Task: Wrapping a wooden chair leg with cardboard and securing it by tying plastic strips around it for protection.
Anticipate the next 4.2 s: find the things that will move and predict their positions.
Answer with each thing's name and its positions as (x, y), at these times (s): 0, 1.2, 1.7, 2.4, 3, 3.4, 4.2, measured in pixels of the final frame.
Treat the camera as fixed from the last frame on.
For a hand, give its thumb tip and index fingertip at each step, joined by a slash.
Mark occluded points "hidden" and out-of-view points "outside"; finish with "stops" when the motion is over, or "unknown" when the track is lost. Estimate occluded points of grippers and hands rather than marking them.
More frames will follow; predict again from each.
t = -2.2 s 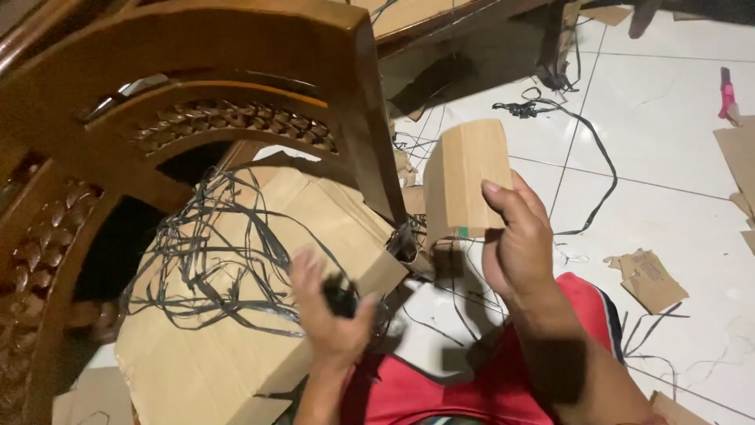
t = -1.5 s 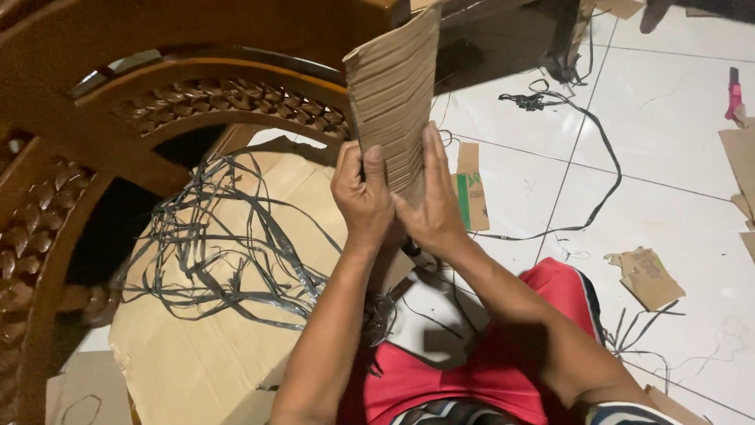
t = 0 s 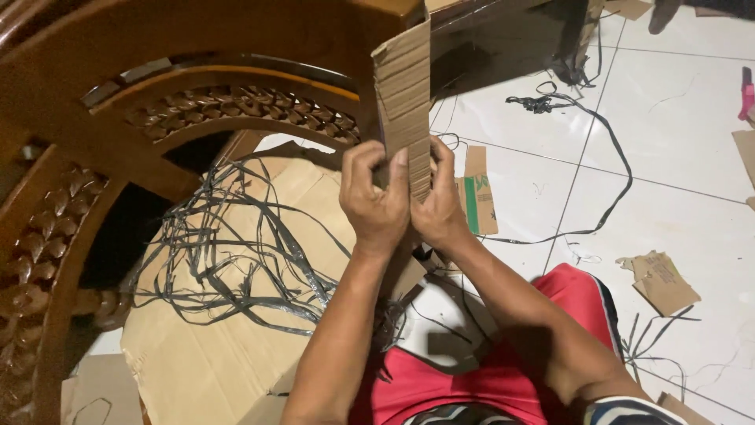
creased brown cardboard sheet: (405, 109) (429, 91) (406, 90) (403, 65) (407, 123) (402, 186) (398, 202)
left hand: (403, 153)/(389, 154) (396, 169)/(398, 173) (375, 163)/(386, 173) (412, 91)/(407, 31) (432, 160)/(376, 158) (404, 188)/(398, 187) (382, 176)/(378, 194)
right hand: (392, 188)/(424, 136) (439, 153)/(463, 106) (385, 155)/(441, 94) (406, 195)/(432, 166) (410, 211)/(394, 213) (418, 235)/(425, 202) (629, 383)/(639, 387)

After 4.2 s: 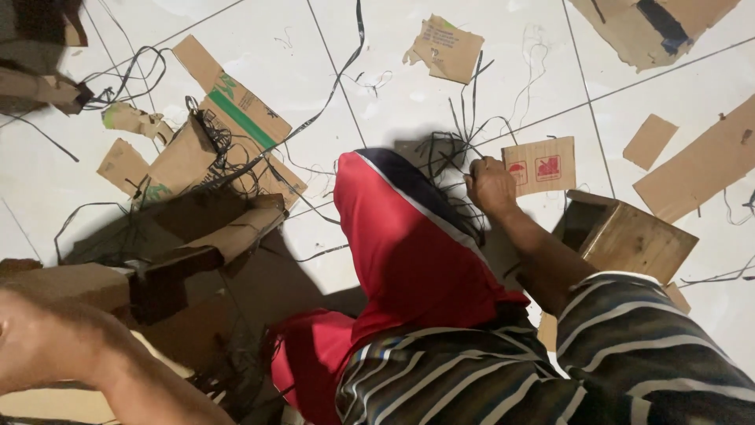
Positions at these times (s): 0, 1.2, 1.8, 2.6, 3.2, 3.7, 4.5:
creased brown cardboard sheet: (59, 289) outside outside outside outside outside outside
short black plastic strip: (474, 177) (137, 84) hidden hidden hidden hidden hidden
left hand: outside/(0, 329) (22, 272)/outside outside outside outside outside outside
right hand: (465, 176)/(473, 172) (175, 128)/(173, 128) outside outside outside outside outside

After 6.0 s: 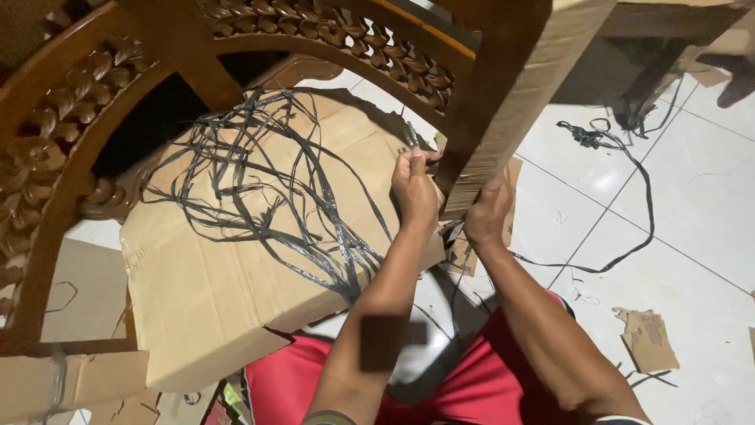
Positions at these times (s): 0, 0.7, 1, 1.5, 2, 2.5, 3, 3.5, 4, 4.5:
creased brown cardboard sheet: (525, 94) (522, 90) (518, 94) (514, 118) stops
short black plastic strip: (413, 142) (444, 188) (456, 190) (470, 213) (474, 221) (454, 201) (456, 209) (457, 216) stops
left hand: (416, 152)/(432, 156) (448, 195)/(455, 200) (458, 193)/(468, 202) (461, 202)/(471, 208) (467, 209)/(472, 209) (456, 221)/(463, 220) (456, 221)/(446, 208) (452, 213)/(453, 213) (450, 207)/(451, 209) (443, 209)/(439, 195)
right hand: (500, 177)/(481, 155) (456, 178)/(478, 170) (463, 197)/(483, 192) (473, 229)/(468, 227) (489, 229)/(479, 224) (453, 195)/(451, 218) (465, 196)/(456, 205) (452, 224)/(452, 233) (473, 215)/(460, 205) (464, 214)/(457, 207)

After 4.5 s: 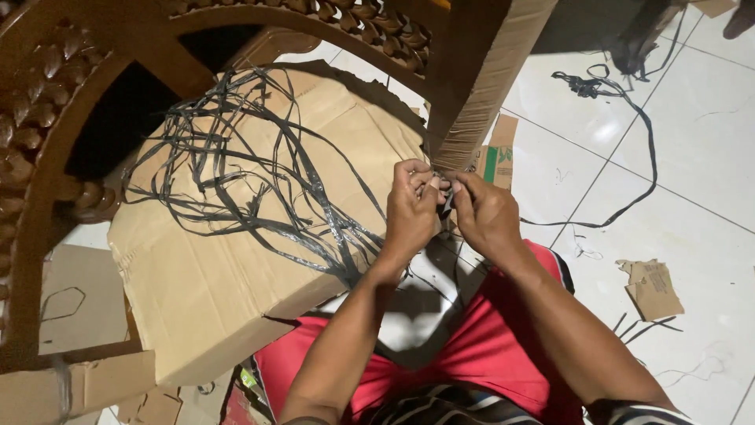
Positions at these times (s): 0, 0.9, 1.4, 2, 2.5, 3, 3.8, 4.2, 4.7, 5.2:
short black plastic strip: (446, 187) (448, 173) (454, 180) (464, 178) stops
left hand: (434, 181)/(428, 166) (421, 176)/(424, 164) (441, 172)/(449, 177) (455, 184)/(468, 188) (449, 178)/(462, 184) (438, 166)/(448, 173) (454, 185)/(460, 190) (456, 194)/(465, 194) (454, 190)/(455, 184) (442, 184)/(447, 180)
right hand: (455, 184)/(448, 177) (488, 157)/(479, 166) (484, 164)/(478, 171) (484, 161)/(481, 170) (483, 174)/(475, 183) (484, 170)/(480, 179) (468, 187)/(460, 194) (456, 182)/(456, 180) (477, 173)/(469, 182) (477, 174)/(472, 181)

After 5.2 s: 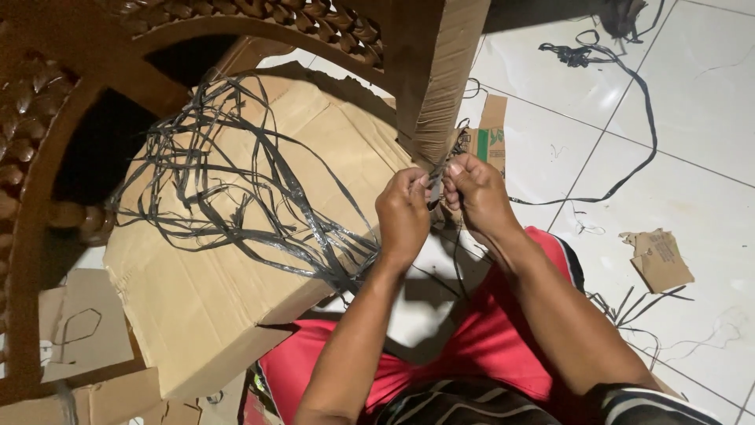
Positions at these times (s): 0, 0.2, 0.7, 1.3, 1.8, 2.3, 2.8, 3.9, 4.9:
left hand: (418, 179)/(422, 174) (420, 179)/(425, 178) (428, 182)/(428, 179) (430, 179)/(432, 179) (435, 180)/(433, 180) (426, 184)/(425, 183) (427, 183)/(412, 171) (427, 185)/(416, 176) (402, 139)/(370, 124)
right hand: (452, 165)/(448, 173) (454, 162)/(450, 167) (441, 186)/(428, 172) (441, 186)/(436, 182) (443, 171)/(436, 178) (441, 174)/(435, 172) (442, 179)/(440, 170) (451, 175)/(439, 174) (441, 160)/(461, 120)

